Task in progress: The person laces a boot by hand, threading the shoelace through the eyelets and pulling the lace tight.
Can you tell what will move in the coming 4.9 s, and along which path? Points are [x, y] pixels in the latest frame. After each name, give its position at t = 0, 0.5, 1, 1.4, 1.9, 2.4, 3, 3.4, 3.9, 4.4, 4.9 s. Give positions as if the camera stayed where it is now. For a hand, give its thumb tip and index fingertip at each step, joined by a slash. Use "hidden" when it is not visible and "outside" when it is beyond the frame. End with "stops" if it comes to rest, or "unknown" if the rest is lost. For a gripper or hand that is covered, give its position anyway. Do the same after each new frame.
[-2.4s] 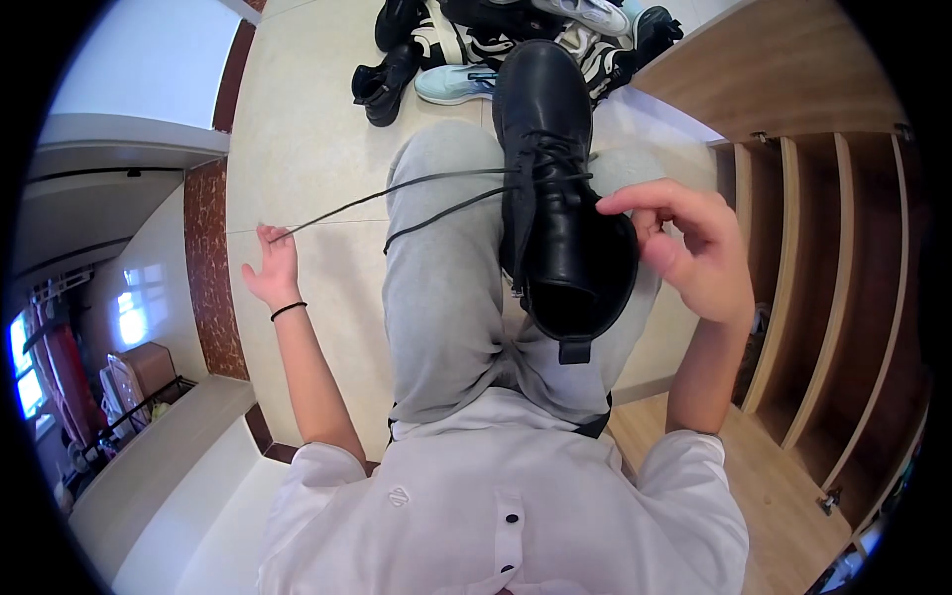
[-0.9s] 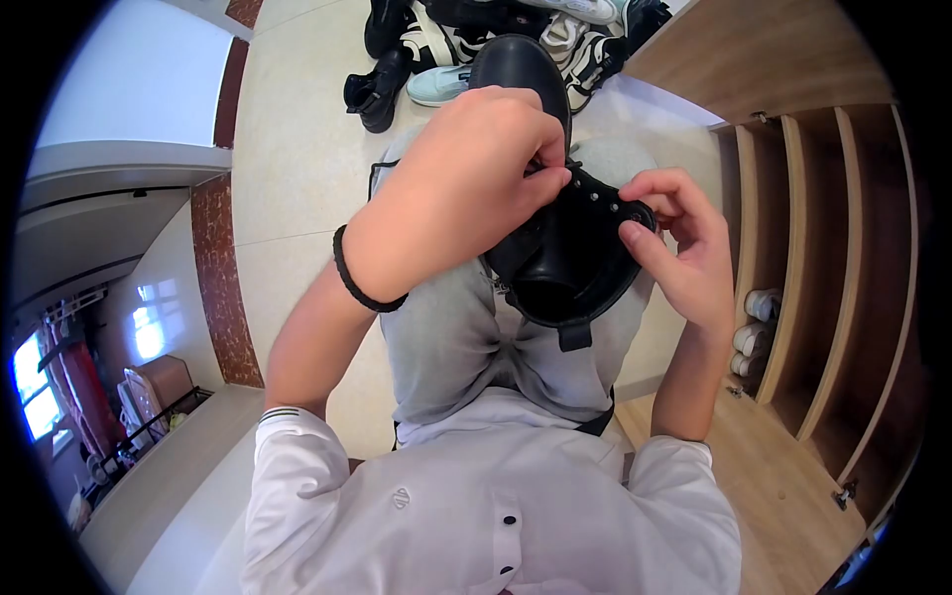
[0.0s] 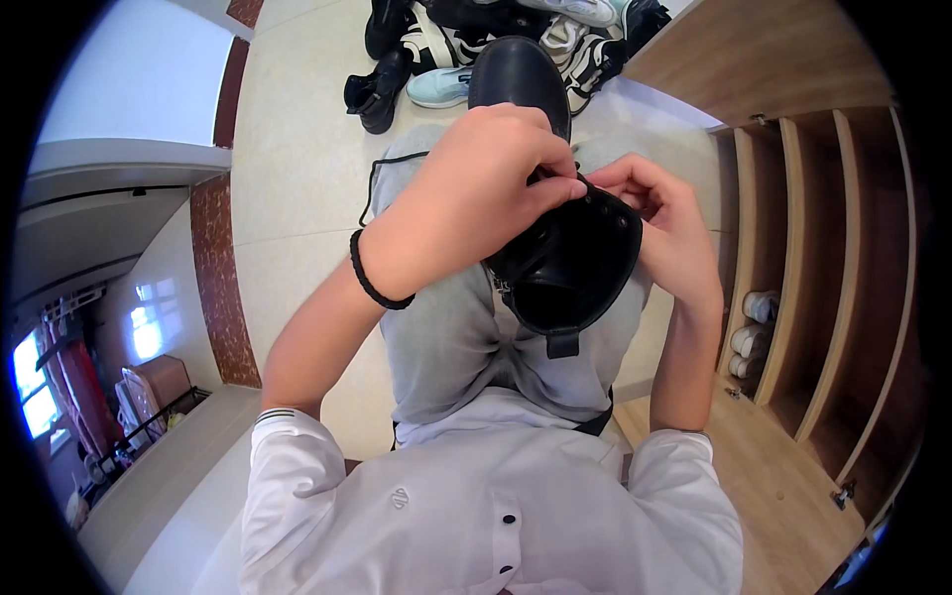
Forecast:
black leather boot: [550, 211] [545, 198] [542, 200] [552, 194] [535, 202] [517, 200] [502, 195] stops
black shoelace: [583, 178] [596, 179] [614, 192] [615, 192] [592, 198] [546, 192] [526, 185] [527, 185] [509, 193] [503, 158] [495, 185]
left hand: [569, 187]/[563, 173] [470, 102]/[483, 101] [531, 284]/[566, 226] [519, 284]/[564, 248] [524, 299]/[547, 277] [497, 331]/[524, 285] [488, 298]/[513, 265] [495, 296]/[517, 264] [503, 298]/[522, 267] [459, 242]/[447, 188] [441, 235]/[458, 200]
right hand: [594, 194]/[585, 182] [760, 186]/[746, 173] [781, 259]/[778, 265] [820, 295]/[817, 294] [816, 228]/[824, 206] [588, 207]/[572, 184] [539, 212]/[542, 197] [548, 212]/[548, 188] [516, 209]/[520, 192] [513, 146]/[501, 129] [502, 196]/[503, 182]

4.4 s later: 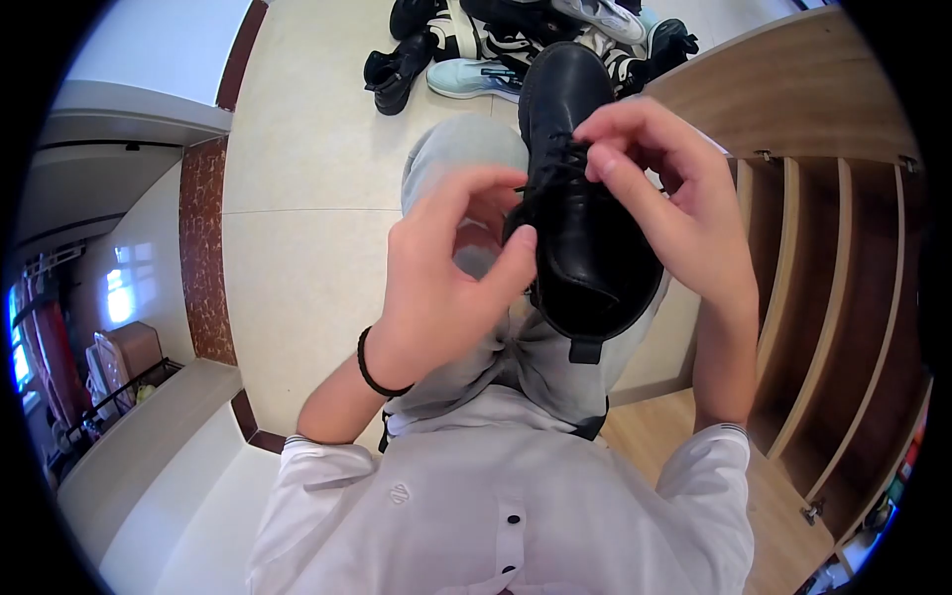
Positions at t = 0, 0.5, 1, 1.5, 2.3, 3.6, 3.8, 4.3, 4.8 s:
black leather boot: [573, 201] [566, 203] [568, 203] [579, 208] [583, 208] [590, 207] [591, 207] [595, 208] [599, 207]
black shoelace: [568, 164] [555, 189] [541, 196] [497, 200] [532, 195] [481, 179] [482, 182] [560, 189] [607, 190]
left hand: [523, 240]/[522, 184] [501, 230]/[520, 197] [522, 208]/[528, 199] [326, 230]/[328, 235] [363, 212]/[369, 200] [230, 210]/[243, 166] [232, 193]/[244, 164] [506, 147]/[511, 123] [589, 193]/[590, 186]
right hand: [601, 158]/[591, 139] [576, 202]/[579, 189] [567, 216]/[569, 186] [618, 292]/[628, 256] [629, 282]/[638, 255] [628, 285]/[639, 257] [628, 289]/[639, 256] [644, 278]/[650, 255] [648, 277]/[650, 257]

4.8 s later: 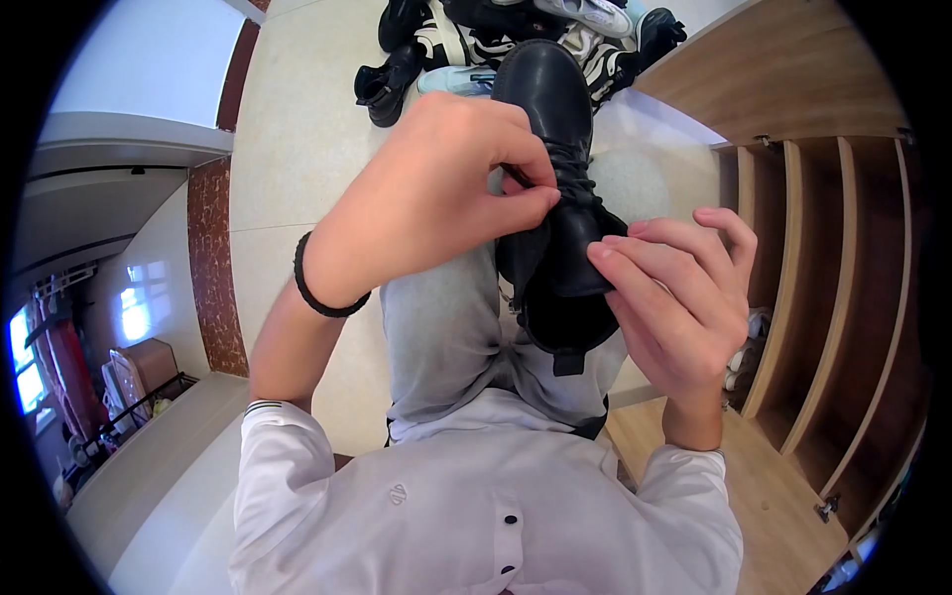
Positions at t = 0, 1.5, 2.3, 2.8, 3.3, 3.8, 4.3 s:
black shoelace: [562, 187] [591, 197] [603, 206] [610, 205] [574, 192] [557, 184] [553, 182]
left hand: [545, 192]/[545, 185] [566, 279]/[574, 191] [582, 226]/[567, 214] [605, 211]/[597, 202] [464, 228]/[460, 196] [427, 224]/[413, 222] [388, 222]/[380, 230]
right hand: [615, 274]/[609, 253] [617, 227]/[621, 209] [643, 233]/[646, 200] [635, 216]/[619, 199] [742, 213]/[727, 195] [768, 239]/[763, 230] [783, 268]/[779, 269]

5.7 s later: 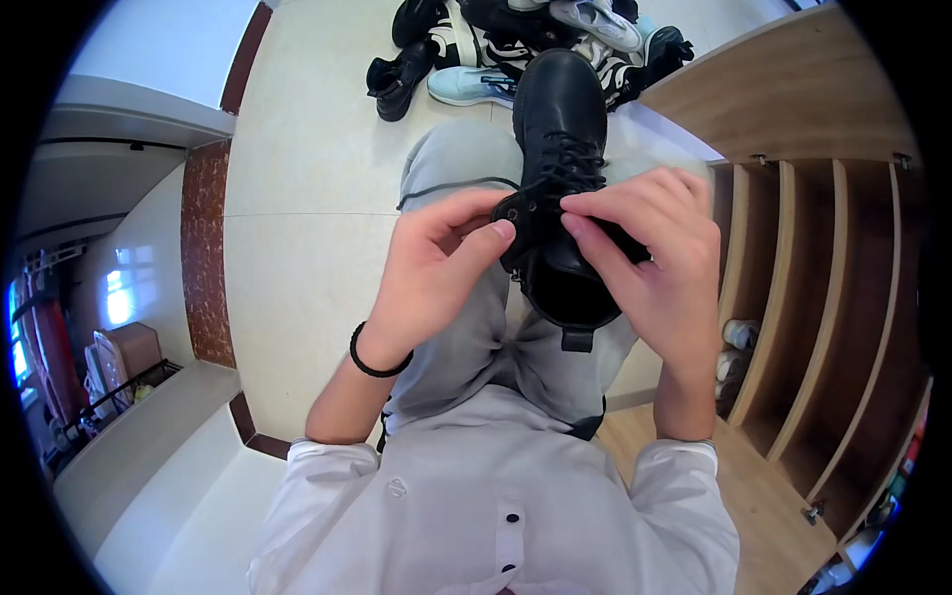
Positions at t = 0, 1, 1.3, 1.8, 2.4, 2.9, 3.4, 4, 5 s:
black leather boot: [559, 201] [563, 201] [577, 204] [577, 204] [577, 204] [577, 204] [583, 204] [587, 205] [598, 207]
black shoelace: [562, 187] [547, 188] [551, 187] [550, 186] [561, 180] [503, 187] [485, 180] [568, 190] [641, 218]
left hand: [506, 230]/[523, 203] [518, 215]/[520, 209] [369, 176]/[376, 176] [340, 249]/[341, 258] [460, 173]/[470, 151] [238, 147]/[266, 178] [234, 191]/[263, 128] [491, 190]/[510, 171] [623, 217]/[626, 207]
right hand: [580, 223]/[586, 210] [589, 223]/[584, 201] [693, 211]/[693, 175] [642, 187]/[633, 151] [675, 187]/[670, 161] [677, 204]/[668, 185] [638, 247]/[650, 227] [650, 247]/[657, 245] [649, 247]/[657, 243]

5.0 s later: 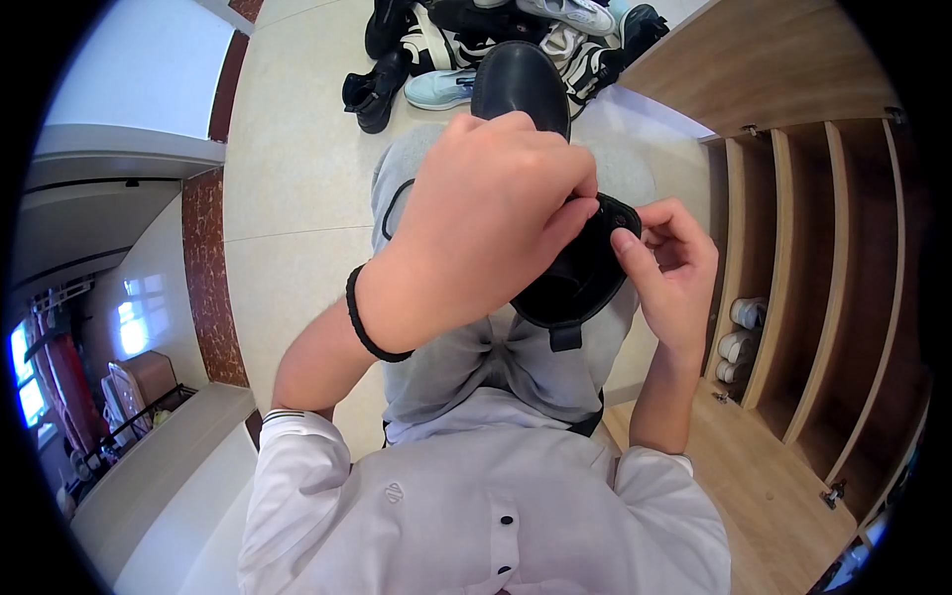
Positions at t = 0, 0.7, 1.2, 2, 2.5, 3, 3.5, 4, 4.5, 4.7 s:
black leather boot: [544, 199] [541, 199] [540, 201] [529, 201] [522, 201] [525, 200] [534, 201] stops
black shoelace: [597, 205] [614, 199] [572, 188] [567, 188] [518, 192] [510, 192] [495, 205] stops
left hand: [572, 207]/[572, 196] [578, 193]/[590, 168] [494, 162]/[497, 140] [472, 238]/[469, 224] [469, 240]/[472, 223] [473, 243]/[474, 223] [419, 220]/[421, 221] [336, 240]/[338, 252] [353, 251]/[350, 263] [354, 271]/[352, 281]
right hand: [612, 235]/[621, 229] [628, 203]/[619, 196] [738, 220]/[726, 211] [774, 218]/[764, 171] [544, 227]/[535, 213] [540, 233]/[534, 220] [589, 210]/[584, 184] [593, 243]/[605, 188] [614, 205]/[628, 184] [595, 233]/[609, 203]

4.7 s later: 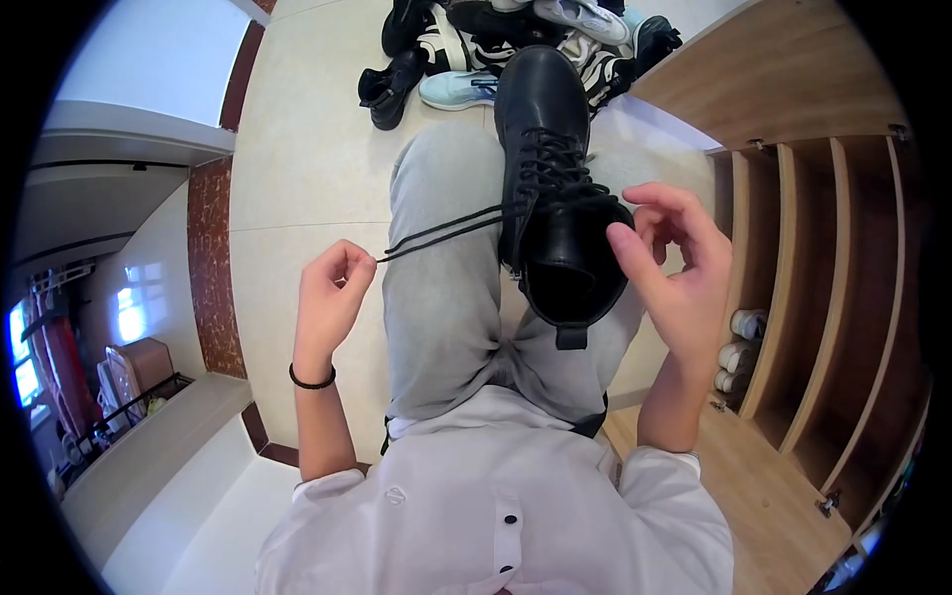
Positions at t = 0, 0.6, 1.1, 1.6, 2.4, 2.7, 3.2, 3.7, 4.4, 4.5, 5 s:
black leather boot: [556, 199] [557, 199] [559, 200] [564, 201] [573, 203] [576, 203] [577, 202] [574, 200] [554, 199] [553, 200] [552, 188]
black shoelace: [515, 207] [532, 195] [489, 195] [538, 195] [620, 207] [622, 207] [627, 197] [577, 191] [556, 189] [556, 189] [553, 177]
left hand: [369, 261]/[366, 271] [469, 196]/[483, 178] [200, 238]/[206, 176] [459, 168]/[482, 135] [584, 218]/[605, 203] [587, 219]/[607, 205] [592, 214]/[611, 191] [522, 139]/[531, 111] [440, 240]/[429, 239] [433, 242]/[426, 238] [505, 154]/[514, 137]
right hand: [615, 231]/[630, 203] [626, 227]/[634, 201] [627, 231]/[637, 208] [628, 233]/[636, 216] [646, 230]/[639, 212] [648, 232]/[640, 213] [643, 227]/[631, 214] [716, 218]/[705, 211] [721, 253]/[712, 249] [716, 252]/[705, 249] [614, 169]/[615, 148]

